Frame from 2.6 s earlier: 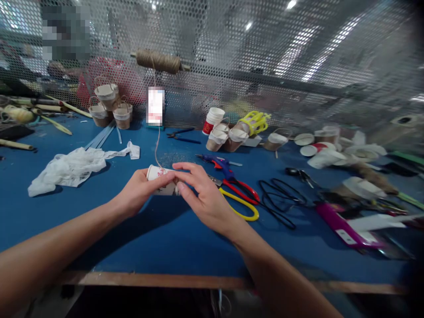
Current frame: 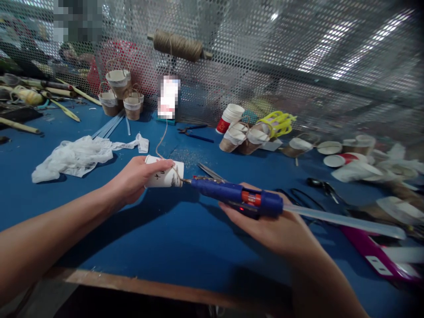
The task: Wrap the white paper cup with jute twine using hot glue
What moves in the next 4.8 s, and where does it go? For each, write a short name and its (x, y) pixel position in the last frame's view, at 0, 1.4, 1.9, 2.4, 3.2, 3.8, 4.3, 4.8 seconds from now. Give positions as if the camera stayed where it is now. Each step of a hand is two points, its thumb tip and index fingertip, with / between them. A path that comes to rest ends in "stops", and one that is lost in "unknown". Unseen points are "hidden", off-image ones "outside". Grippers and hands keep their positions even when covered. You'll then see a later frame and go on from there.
blue hot glue gun: (240, 197) (248, 193) (254, 190) hidden hidden (245, 179) (246, 187) (248, 189)
left hand: (177, 162)/(176, 169) (180, 166)/(178, 168) (182, 169)/(181, 170) (183, 170)/(181, 172) (181, 168)/(178, 170) (181, 164)/(180, 165) stops
right hand: (223, 200)/(230, 209) (227, 198)/(231, 206) (230, 196)/(223, 195) unknown

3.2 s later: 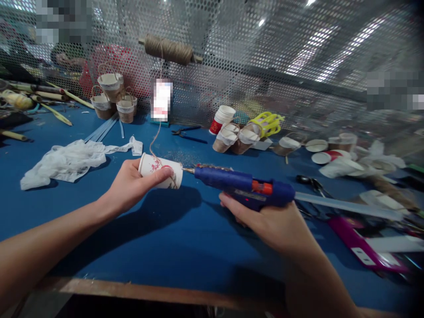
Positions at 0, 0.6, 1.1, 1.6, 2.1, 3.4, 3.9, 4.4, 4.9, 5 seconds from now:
white paper cup with red print: (161, 171) (160, 173) (159, 175) (160, 178) (160, 180) (162, 176) (163, 174) (161, 177) (160, 175) (158, 174)
blue hot glue gun: hidden (234, 178) (234, 186) (237, 188) (238, 192) (243, 181) (245, 183) (241, 189) (242, 171) (248, 160)
left hand: (173, 169)/(171, 171) (173, 166)/(172, 166) (171, 164)/(172, 168) (171, 166)/(172, 172) (168, 165)/(173, 171) (174, 170)/(174, 169) (174, 171)/(173, 172) (171, 164)/(173, 170) (166, 159)/(168, 164) (167, 161)/(167, 166)

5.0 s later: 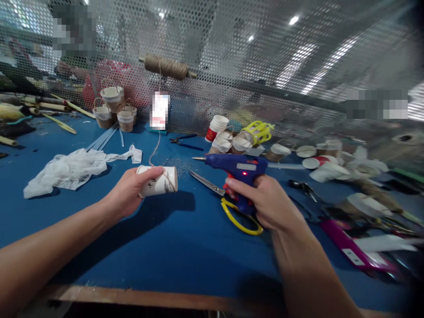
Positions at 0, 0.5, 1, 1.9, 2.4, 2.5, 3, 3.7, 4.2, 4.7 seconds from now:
white paper cup with red print: (158, 180) (161, 182) (166, 189) (167, 192) stops
blue hot glue gun: (238, 167) (218, 167) (226, 175) stops
jute twine strand: (152, 155) (152, 153) (152, 155) (187, 149) (182, 153) (183, 152) (183, 154) (181, 154) stops
left hand: (166, 168)/(166, 173) (171, 176)/(170, 179) (176, 193)/(169, 196) (178, 189)/(179, 186) (179, 192)/(180, 190) (179, 193)/(179, 189) (179, 196)/(179, 190) (179, 198)/(178, 190) (178, 203)/(175, 196) (178, 200)/(176, 190)
right hand: (224, 178)/(228, 184) (218, 169)/(222, 177) (163, 178)/(163, 177) (195, 168)/(197, 162) (192, 170)/(189, 164) (192, 169)/(189, 164) (190, 171)/(188, 166) (190, 175)/(187, 171) stops

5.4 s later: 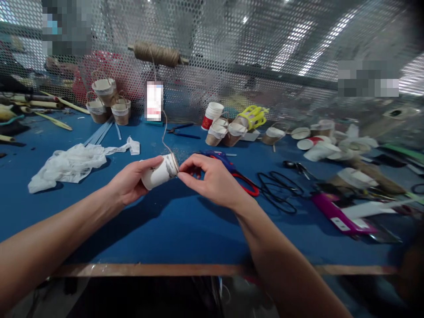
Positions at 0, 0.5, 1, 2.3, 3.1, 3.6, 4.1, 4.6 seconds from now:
white paper cup with red print: (160, 172) (161, 166) (167, 164) (159, 173) (165, 173) (165, 175) (167, 171) (165, 166)
blue hot glue gun: (222, 160) (222, 160) (222, 160) (222, 160) (215, 156) (220, 152) (229, 136) (219, 156)
jute twine strand: (164, 141) (167, 140) (171, 134) (161, 139) (168, 139) (169, 141) (168, 140) (165, 139)
left hand: (162, 158)/(167, 161) (171, 165)/(171, 159) (176, 180)/(176, 171) (156, 156)/(166, 159) (173, 176)/(172, 170) (171, 173)/(171, 172) (172, 182)/(173, 176) (170, 167)/(171, 168)
right hand: (181, 175)/(181, 175) (185, 163)/(184, 170) (190, 159)/(190, 164) (179, 173)/(179, 168) (223, 153)/(226, 152) (222, 153)/(225, 150) (218, 154)/(211, 152) (209, 165)/(216, 173)

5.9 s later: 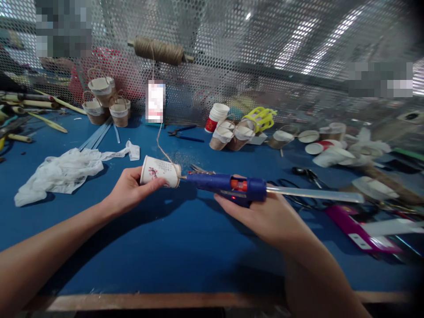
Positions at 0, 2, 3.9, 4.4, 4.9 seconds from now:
blue hot glue gun: (229, 187) (237, 185) (236, 184) (239, 185) (235, 162)
left hand: (165, 181)/(167, 175) (165, 186)/(166, 188) (166, 187)/(169, 185) (166, 187)/(168, 188) (165, 184)/(166, 185)
right hand: (226, 195)/(211, 200) (242, 187)/(219, 196) (230, 184)/(220, 200) (240, 189)/(217, 199) unknown

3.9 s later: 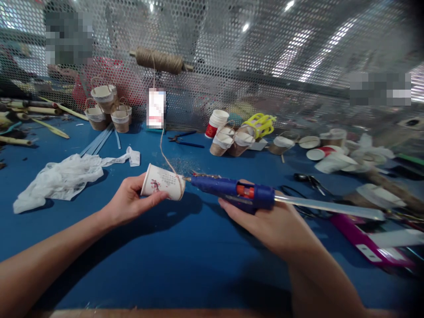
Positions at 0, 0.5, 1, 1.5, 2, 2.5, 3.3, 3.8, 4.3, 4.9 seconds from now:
white paper cup with red print: (163, 183) (163, 183) (162, 181) (163, 182) (166, 188) (171, 193) stops
blue hot glue gun: (236, 193) (239, 194) (235, 170) (232, 156) (246, 182) (246, 182) (246, 182) (246, 182) (246, 182) hidden
jute twine strand: (163, 155) (163, 155) (163, 156) (162, 155) (165, 156) (193, 142) (188, 148) (186, 149) (185, 150) (189, 147)
left hand: (165, 195)/(168, 192) (166, 195)/(168, 196) (165, 192)/(166, 192) (165, 192)/(168, 185) (169, 199)/(171, 194) (173, 205)/(175, 200) (172, 210)/(175, 206) (173, 212)/(173, 211) (171, 211)/(170, 212) (173, 211)/(173, 211)
right hand: (230, 193)/(220, 209) (241, 199)/(218, 208) unknown

